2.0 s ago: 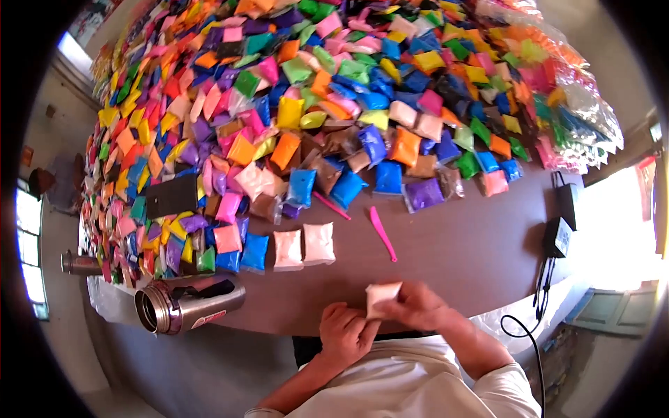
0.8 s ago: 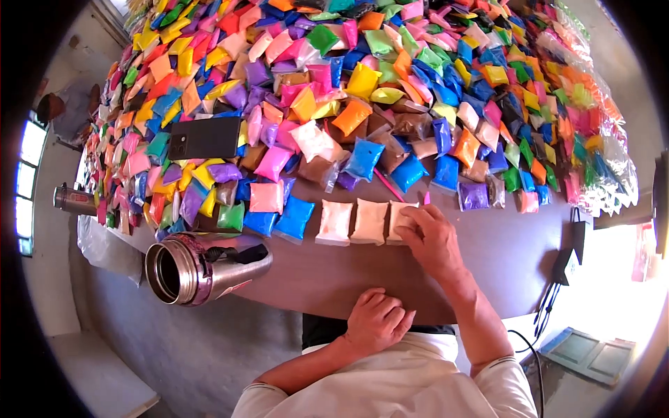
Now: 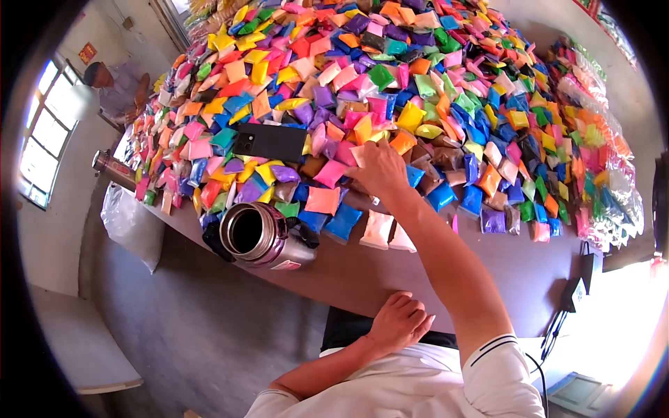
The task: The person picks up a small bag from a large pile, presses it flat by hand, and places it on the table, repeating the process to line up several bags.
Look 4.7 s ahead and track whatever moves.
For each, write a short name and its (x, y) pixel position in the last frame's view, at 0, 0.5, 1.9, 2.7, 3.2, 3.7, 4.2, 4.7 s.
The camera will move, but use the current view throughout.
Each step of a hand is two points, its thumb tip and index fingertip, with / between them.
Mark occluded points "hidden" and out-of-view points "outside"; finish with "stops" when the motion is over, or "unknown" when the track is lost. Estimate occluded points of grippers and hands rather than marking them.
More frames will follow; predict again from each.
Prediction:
pale peach clay bag: (360, 156) (448, 240) (438, 301) (435, 303) (431, 303) (435, 298) stops
right hand: (350, 168)/(364, 153) (458, 235)/(447, 232) (430, 320)/(440, 290) (438, 304)/(436, 296) (435, 305)/(431, 309) (439, 299)/(431, 305) (446, 299)/(438, 297) (443, 299)/(436, 299)

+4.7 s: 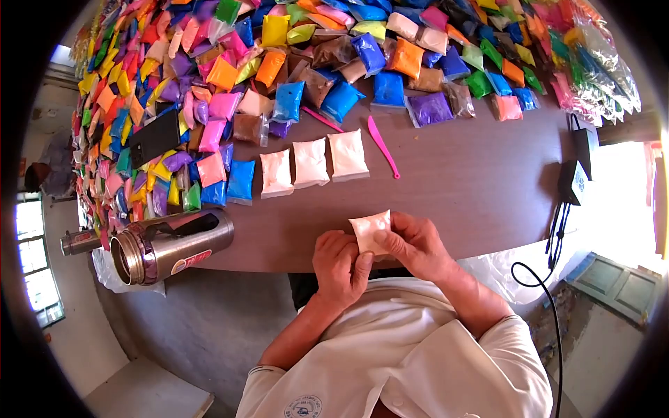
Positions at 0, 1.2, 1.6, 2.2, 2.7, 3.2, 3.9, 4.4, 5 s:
pale peach clay bag: (371, 232) (371, 230) (370, 237) (374, 239) (372, 237) (374, 233) (387, 207) (470, 219) (420, 203)
pink plastic clay knife: (383, 146) (383, 146) (383, 146) (383, 146) (383, 146) (383, 146) (384, 148) (482, 176) (536, 191)
right hand: (379, 235)/(376, 234) (380, 246)/(370, 235) (382, 239)/(371, 235) (388, 238)/(380, 238) (385, 237)/(376, 232) (385, 243)/(376, 229) (397, 206)/(395, 183) (484, 220)/(487, 195) (435, 192)/(420, 188)

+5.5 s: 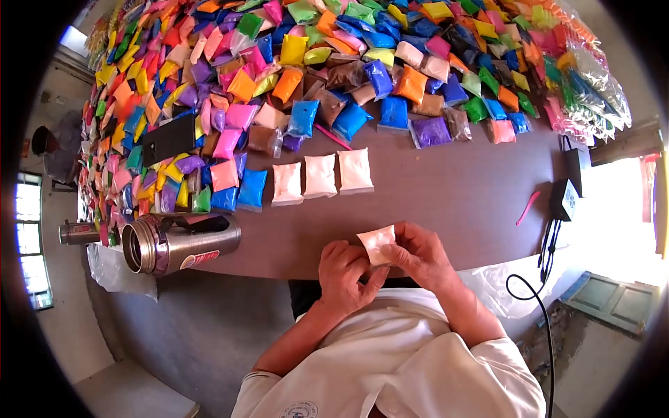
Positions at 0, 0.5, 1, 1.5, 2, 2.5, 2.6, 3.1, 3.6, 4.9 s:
pale peach clay bag: (378, 246) (381, 248) (394, 234) (390, 171) (389, 170) (384, 168) (380, 168) (388, 165) stops
pale peach clay bag: (271, 117) (271, 117) (271, 117) (271, 117) (271, 117) (271, 117) (271, 117) (267, 116) (274, 113) (387, 241)
right hand: (387, 244)/(382, 235) (377, 256)/(372, 249) (387, 240)/(396, 241) (387, 173)/(401, 149) (381, 170)/(387, 162) (375, 163)/(379, 160) (361, 150)/(365, 149) (264, 111)/(267, 108) (269, 115)/(277, 101) (393, 248)/(389, 224)

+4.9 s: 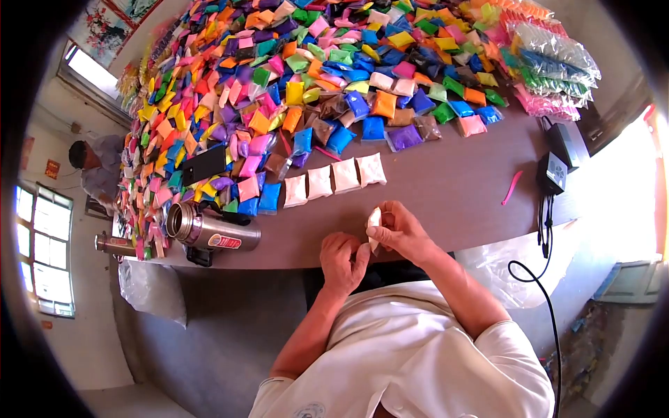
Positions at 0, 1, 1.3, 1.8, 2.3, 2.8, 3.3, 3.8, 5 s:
pale peach clay bag: (374, 227) (370, 232) (370, 234) (372, 231) (372, 231) (371, 233) (367, 232) (370, 232) (363, 236)
right hand: (371, 223)/(372, 211) (365, 237)/(359, 226) (368, 228)/(362, 222) (372, 237)/(369, 222) (377, 244)/(366, 226) (372, 235)/(365, 230) (372, 239)/(369, 237) (369, 236)/(367, 234) (365, 242)/(366, 246)

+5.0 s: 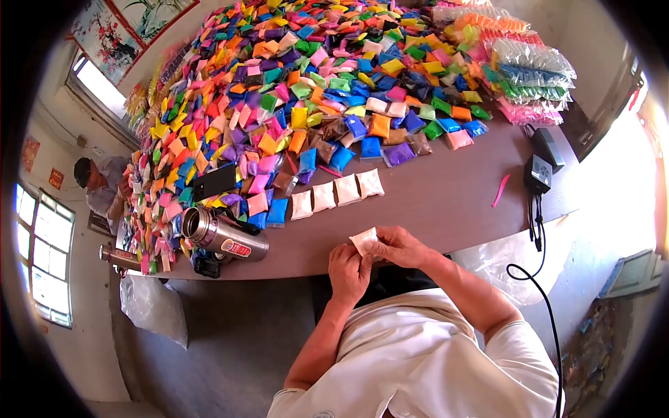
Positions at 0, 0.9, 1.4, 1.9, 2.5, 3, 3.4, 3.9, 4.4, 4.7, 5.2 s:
pale peach clay bag: (365, 242) (370, 243) (375, 245) (374, 245) (372, 244) (372, 243) (377, 236) (367, 246) stops
right hand: (366, 244)/(367, 249) (371, 238)/(373, 245) (368, 243)/(367, 241) (371, 238)/(368, 244) (370, 250)/(383, 250) (369, 250)/(372, 241) (376, 243)/(373, 243) (375, 252)/(367, 249) (376, 246)/(369, 239) (367, 251)/(366, 246) (369, 246)/(368, 249)

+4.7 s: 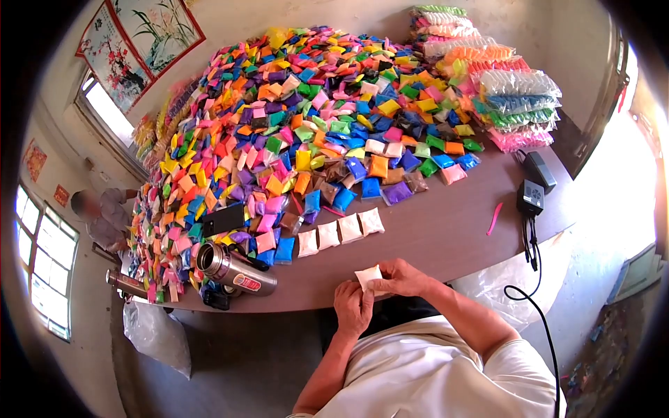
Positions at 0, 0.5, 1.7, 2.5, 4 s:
pale peach clay bag: (370, 280) (373, 277) (374, 278) (373, 274) (393, 219)
right hand: (369, 284)/(369, 280) (371, 279)/(370, 282) (370, 280)/(366, 277) (373, 280)/(371, 275) (399, 209)/(399, 204)

